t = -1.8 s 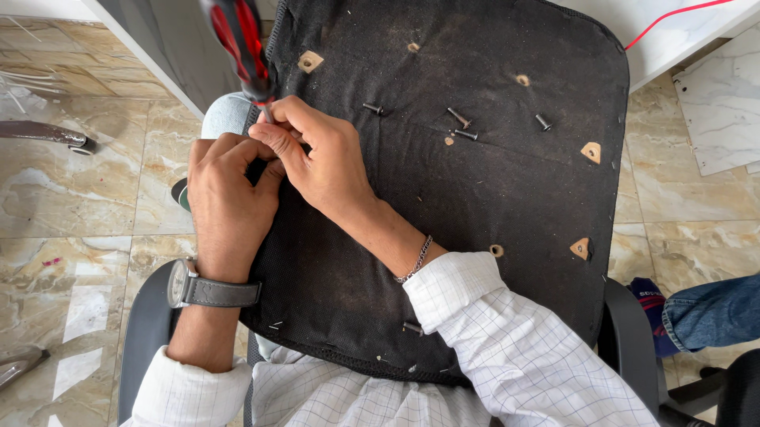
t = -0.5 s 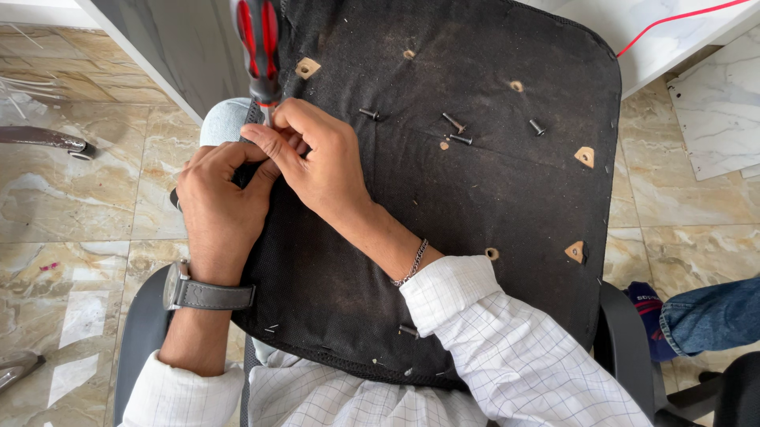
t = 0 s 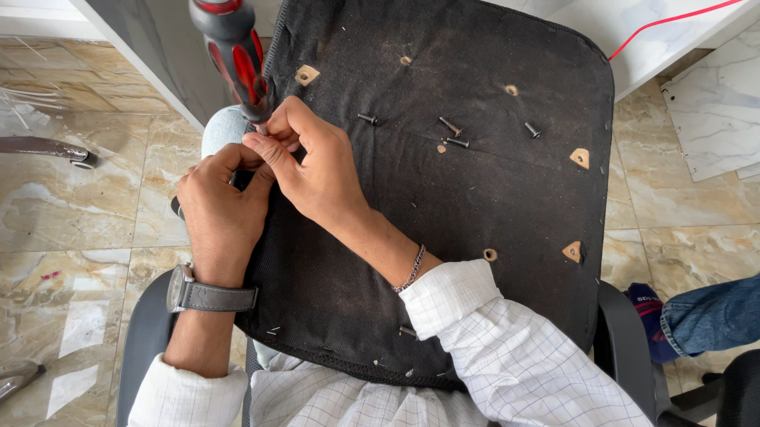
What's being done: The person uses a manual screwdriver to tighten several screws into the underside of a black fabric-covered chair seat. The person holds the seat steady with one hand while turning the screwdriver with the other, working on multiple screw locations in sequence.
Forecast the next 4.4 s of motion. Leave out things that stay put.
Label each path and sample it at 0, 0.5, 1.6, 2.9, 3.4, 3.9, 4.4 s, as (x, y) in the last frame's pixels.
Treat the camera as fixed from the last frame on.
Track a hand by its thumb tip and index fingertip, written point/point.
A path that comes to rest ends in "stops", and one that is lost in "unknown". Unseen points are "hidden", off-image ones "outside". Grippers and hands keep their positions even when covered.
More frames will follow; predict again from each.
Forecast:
red and grey screwdriver: (242, 71) (279, 60) (255, 55) (259, 74) (252, 73) (261, 81) (251, 75)
right hand: (248, 137)/(267, 141) (253, 135)/(276, 138) (263, 131)/(257, 114) (251, 143)/(263, 143) (251, 142)/(265, 143) (249, 145)/(270, 149) (253, 144)/(267, 142)

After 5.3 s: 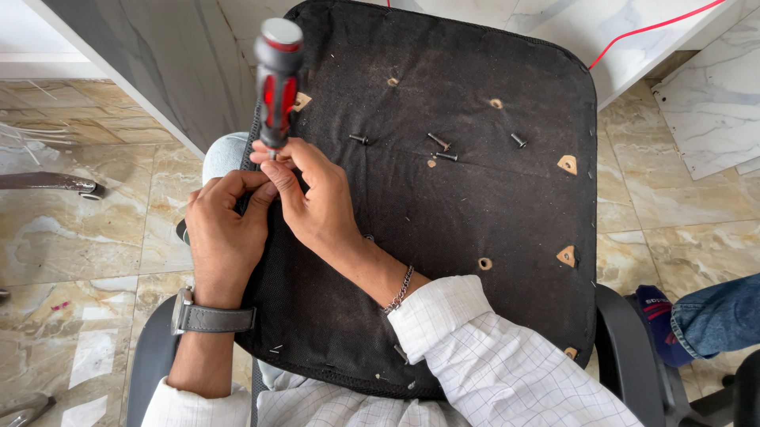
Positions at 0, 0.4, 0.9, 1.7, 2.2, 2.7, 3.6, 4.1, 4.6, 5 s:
red and grey screwdriver: (277, 95) (277, 110) (264, 107) (269, 100) (267, 102) (267, 94) (278, 112) (263, 110) (278, 113) (290, 107)
left hand: (273, 182)/(265, 180) (273, 185)/(264, 184) (274, 183)/(264, 178) (274, 183)/(262, 176) (275, 184)/(263, 174) (275, 183)/(263, 174) (277, 192)/(265, 177) (277, 192)/(256, 158) (274, 187)/(259, 182) (277, 189)/(262, 180)
right hand: (261, 166)/(261, 159) (251, 171)/(263, 165) (250, 171)/(259, 167) (255, 166)/(268, 164) (258, 168)/(261, 167) (264, 167)/(258, 155) (265, 165)/(266, 162) (262, 172)/(256, 165) (258, 170)/(263, 165) (260, 171)/(281, 169)

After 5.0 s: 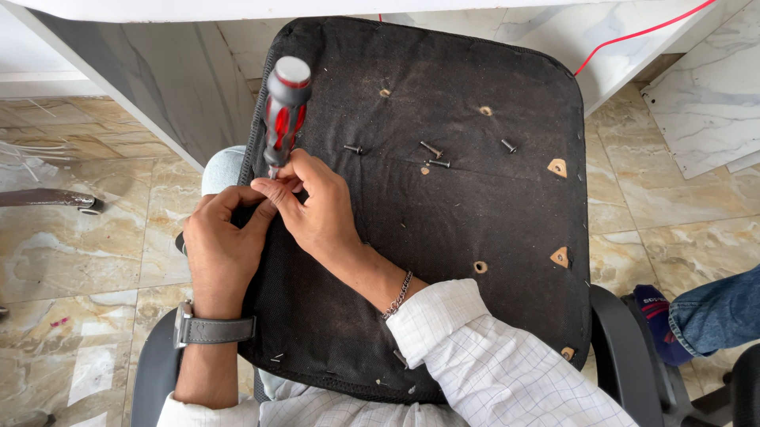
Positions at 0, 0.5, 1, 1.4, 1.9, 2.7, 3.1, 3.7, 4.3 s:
red and grey screwdriver: (283, 121) (260, 120) (268, 133) (254, 133) (251, 138) (275, 130) (278, 126) (263, 139) (267, 126)
right hand: (255, 183)/(276, 181) (253, 184)/(271, 178) (255, 186)/(269, 183) (255, 186)/(263, 187) (255, 188)/(264, 186) (262, 185)/(262, 180) (262, 185)/(270, 183) (258, 189)/(261, 189) (255, 184)/(272, 181)

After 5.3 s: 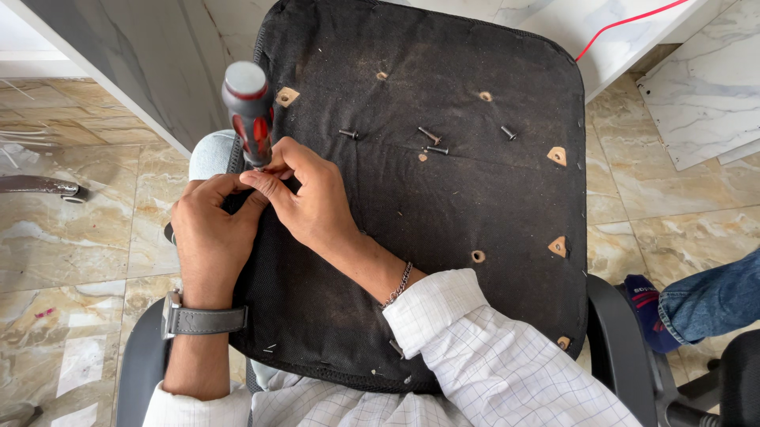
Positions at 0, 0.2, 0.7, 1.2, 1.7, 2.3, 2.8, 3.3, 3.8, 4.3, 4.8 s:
red and grey screwdriver: (252, 122) (239, 118) (237, 120) (237, 127) (252, 133) (227, 145) (250, 135) (228, 143) (246, 129) (288, 120) (494, 84)
left hand: (264, 189)/(248, 179) (265, 187)/(250, 178) (264, 186)/(249, 177) (264, 188)/(249, 178) (261, 190)/(250, 178) (254, 195)/(247, 184) (258, 191)/(244, 179) (255, 193)/(244, 177) (261, 189)/(244, 178) (274, 190)/(261, 180) (351, 156)/(350, 119)
right hand: (244, 174)/(259, 174) (248, 173)/(247, 170) (246, 173)/(247, 172) (242, 176)/(255, 176) (240, 179)/(263, 180) (231, 185)/(264, 186) (236, 179)/(260, 179) (230, 181)/(256, 183) (239, 176)/(254, 176) (258, 167)/(267, 168) (416, 109)/(416, 117)

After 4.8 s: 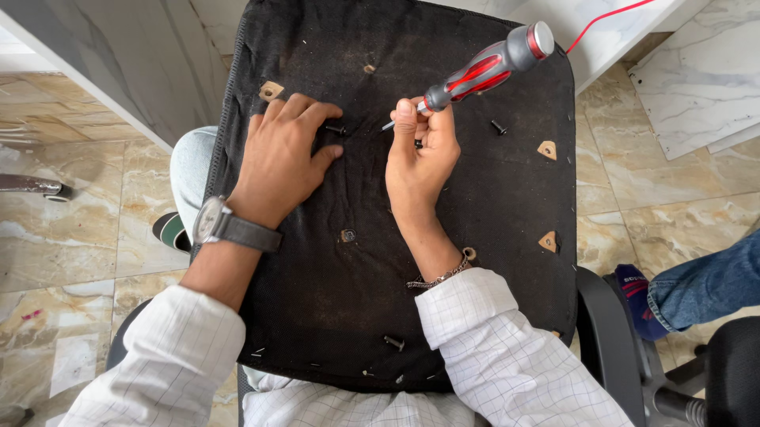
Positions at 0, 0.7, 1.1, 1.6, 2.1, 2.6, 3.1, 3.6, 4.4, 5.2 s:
red and grey screwdriver: (477, 76) (407, 124) (412, 109) (407, 121) (410, 121) (407, 118) (410, 118) (407, 91) (309, 49) (296, 32)
black screw: (336, 129) (332, 120) (255, 85) (266, 77) (269, 77) (271, 78) hidden hidden hidden hidden
left hand: (340, 151)/(337, 115) (341, 127)/(334, 113) (268, 93)/(255, 77) (276, 87)/(264, 73) (282, 80)/(260, 75) (289, 84)/(271, 75) (288, 78)/(261, 84) (284, 96)/(260, 103) (268, 92)/(250, 81) (276, 95)/(259, 102)
right hand: (402, 102)/(402, 110) (340, 119)/(342, 122) (346, 120)/(365, 96) (346, 118)/(357, 102) (349, 118)/(356, 106) (348, 117)/(359, 103) (348, 116)/(356, 109) (347, 109)/(355, 109) (264, 65)/(277, 55) (256, 73)/(269, 61)

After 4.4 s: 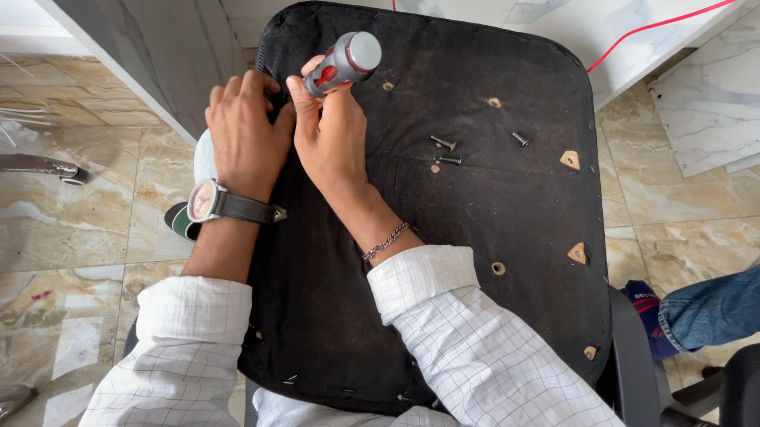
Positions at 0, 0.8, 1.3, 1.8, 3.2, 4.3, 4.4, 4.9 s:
red and grey screwdriver: (332, 69) (321, 52) (325, 67) (319, 58) (305, 60) (263, 53) (271, 51) (290, 38)
left hand: (290, 108)/(273, 97) (297, 111)/(281, 117) (292, 113)/(287, 108) (299, 101)/(280, 114) (306, 99)/(280, 107) (285, 105)/(272, 103) (286, 108)/(277, 98) (290, 103)/(278, 101)
right hand: (290, 83)/(302, 73) (281, 90)/(294, 79) (285, 87)/(295, 69) (278, 88)/(291, 73) (267, 93)/(281, 84) (263, 95)/(280, 105) (265, 95)/(276, 97) (282, 86)/(274, 72)

